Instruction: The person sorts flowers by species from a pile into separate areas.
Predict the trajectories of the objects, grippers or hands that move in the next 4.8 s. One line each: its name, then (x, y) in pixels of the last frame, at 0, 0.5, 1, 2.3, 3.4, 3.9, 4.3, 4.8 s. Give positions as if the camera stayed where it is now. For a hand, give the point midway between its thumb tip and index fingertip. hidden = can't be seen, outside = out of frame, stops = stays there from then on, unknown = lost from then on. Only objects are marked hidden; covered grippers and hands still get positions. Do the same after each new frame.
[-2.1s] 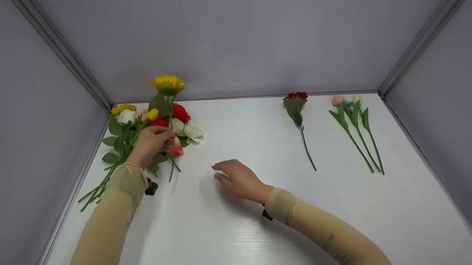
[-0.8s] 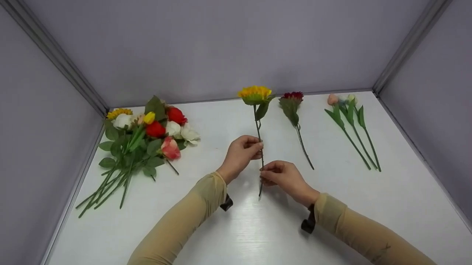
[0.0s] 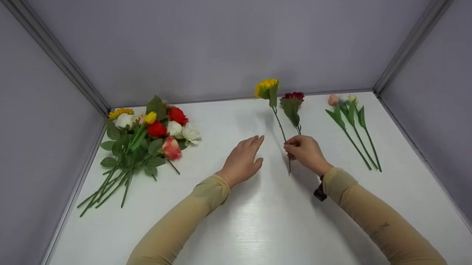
yellow sunflower: (276, 114) (280, 117) (282, 121) stops
yellow tulip: (136, 140) (136, 140) (136, 140) (136, 140) (130, 136) (173, 120) (246, 132) (269, 134)
left hand: (263, 146) (278, 151) (284, 155) (115, 160) (114, 160) (170, 142) (242, 153) (268, 170)
right hand: (283, 145) (287, 141) (293, 142) (194, 182) (200, 178) (221, 151) (245, 137) (264, 140)

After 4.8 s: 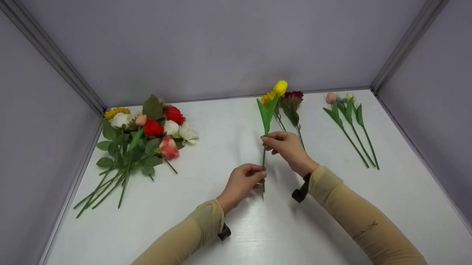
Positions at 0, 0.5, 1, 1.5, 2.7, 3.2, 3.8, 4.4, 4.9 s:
yellow tulip: (266, 132) (267, 135) (319, 120) (351, 121) (345, 120) (348, 123) stops
left hand: (266, 169) (272, 168) (298, 186) unknown
right hand: (262, 138) (266, 144) (320, 128) (352, 126) (340, 119) (276, 134) (211, 189) (192, 196) (205, 183)

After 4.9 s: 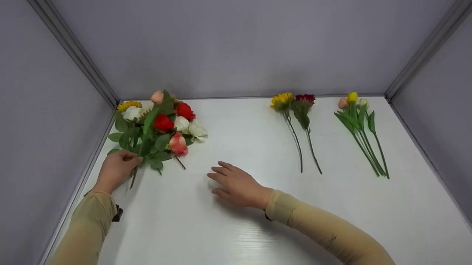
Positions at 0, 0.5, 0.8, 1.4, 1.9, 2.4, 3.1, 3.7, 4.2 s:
pale pink tulip: (146, 135) (220, 136) (264, 136) (280, 137) (277, 135) (312, 135) (380, 133) (374, 132) (373, 132)
left hand: (144, 157) (217, 161) (261, 161) (280, 174) (280, 175) (305, 188) (340, 207) unknown
right hand: (212, 181) (247, 150) (266, 138) (277, 138) (275, 146) (311, 148) (382, 143) (378, 142) (376, 143)

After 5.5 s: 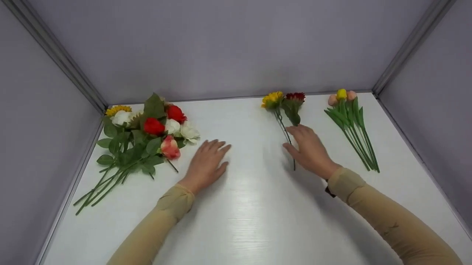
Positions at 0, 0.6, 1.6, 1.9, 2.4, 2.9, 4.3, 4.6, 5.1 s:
coral pink rose: (143, 160) (143, 160) (144, 159) (145, 159) (147, 161) (145, 159) (254, 135) stops
left hand: (229, 153) (131, 165) (128, 171) (130, 171) (126, 175) (126, 178) (256, 160) (256, 173) (253, 173)
right hand: (285, 136) (208, 180) (191, 190) (192, 191) (193, 192) (198, 190) (255, 140) stops

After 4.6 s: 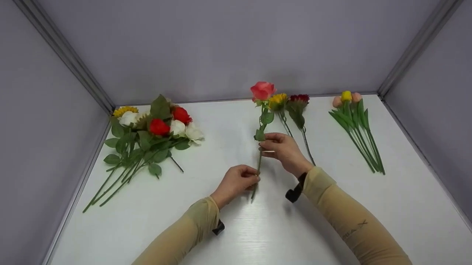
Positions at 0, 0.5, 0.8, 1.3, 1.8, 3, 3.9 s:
coral pink rose: (262, 134) (259, 135) (245, 130) (235, 131) stops
left hand: (260, 174) (257, 174) (246, 165) (237, 158) (236, 159) (125, 166) (120, 180)
right hand: (261, 140) (258, 139) (257, 139) (249, 148) (250, 151) (202, 174) (189, 191)

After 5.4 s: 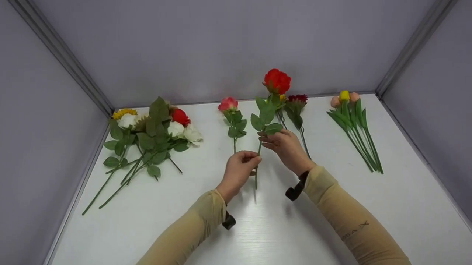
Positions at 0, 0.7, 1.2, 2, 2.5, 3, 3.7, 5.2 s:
red rose: (263, 131) (267, 138) (265, 135) (236, 129) (238, 134) stops
left hand: (259, 155) (265, 168) (262, 174) (232, 158) (235, 161) (238, 160) (219, 155) (110, 176)
right hand: (265, 132) (265, 140) (263, 139) (248, 139) (248, 145) stops

